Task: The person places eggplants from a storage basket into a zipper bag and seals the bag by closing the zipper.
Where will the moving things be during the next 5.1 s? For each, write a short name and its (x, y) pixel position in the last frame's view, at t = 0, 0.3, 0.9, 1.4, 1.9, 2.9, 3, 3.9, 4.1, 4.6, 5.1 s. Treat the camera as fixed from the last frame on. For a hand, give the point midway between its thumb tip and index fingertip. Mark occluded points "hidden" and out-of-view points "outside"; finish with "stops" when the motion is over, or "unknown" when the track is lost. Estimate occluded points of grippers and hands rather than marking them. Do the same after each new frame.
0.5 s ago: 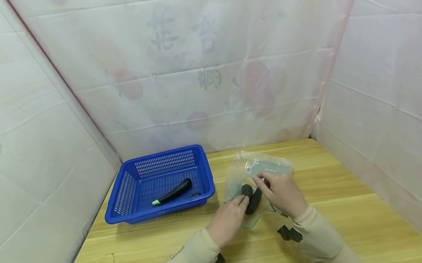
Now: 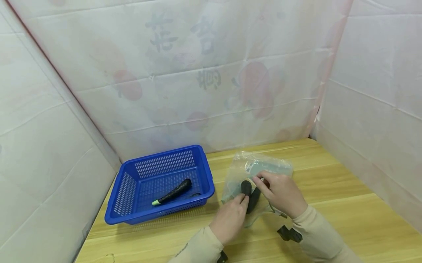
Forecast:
dark eggplant with green stem: (245, 192) (245, 190) (245, 189) (243, 184) (242, 181) stops
left hand: (252, 204) (252, 203) (252, 199) (250, 198) (250, 195) (251, 192) (251, 193) (248, 202) (248, 204) (240, 201) (221, 192)

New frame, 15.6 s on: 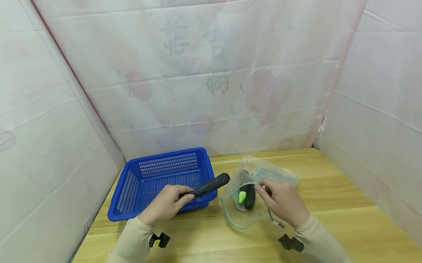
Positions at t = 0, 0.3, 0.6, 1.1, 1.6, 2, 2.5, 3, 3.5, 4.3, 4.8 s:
dark eggplant with green stem: (204, 189) (207, 191) (211, 195) (221, 208) (230, 213) (235, 212) (241, 215) (247, 215) (251, 214) (254, 211) (255, 207)
left hand: (200, 197) (204, 198) (206, 203) (215, 214) (226, 220) (231, 220) (239, 222) (244, 223) (249, 222) (253, 216) (252, 217)

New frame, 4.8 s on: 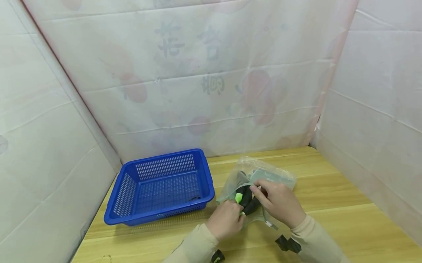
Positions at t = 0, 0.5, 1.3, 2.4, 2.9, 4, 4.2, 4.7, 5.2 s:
dark eggplant with green stem: (252, 207) (253, 204) (254, 200) (254, 195) stops
left hand: (250, 217) (253, 216) (259, 205) (259, 206) (258, 206) (260, 207) (261, 206) (263, 208) (263, 209)

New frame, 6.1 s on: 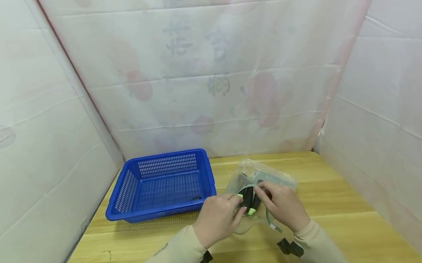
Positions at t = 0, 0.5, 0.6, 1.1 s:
left hand: (250, 207) (230, 199) (227, 198) (212, 193)

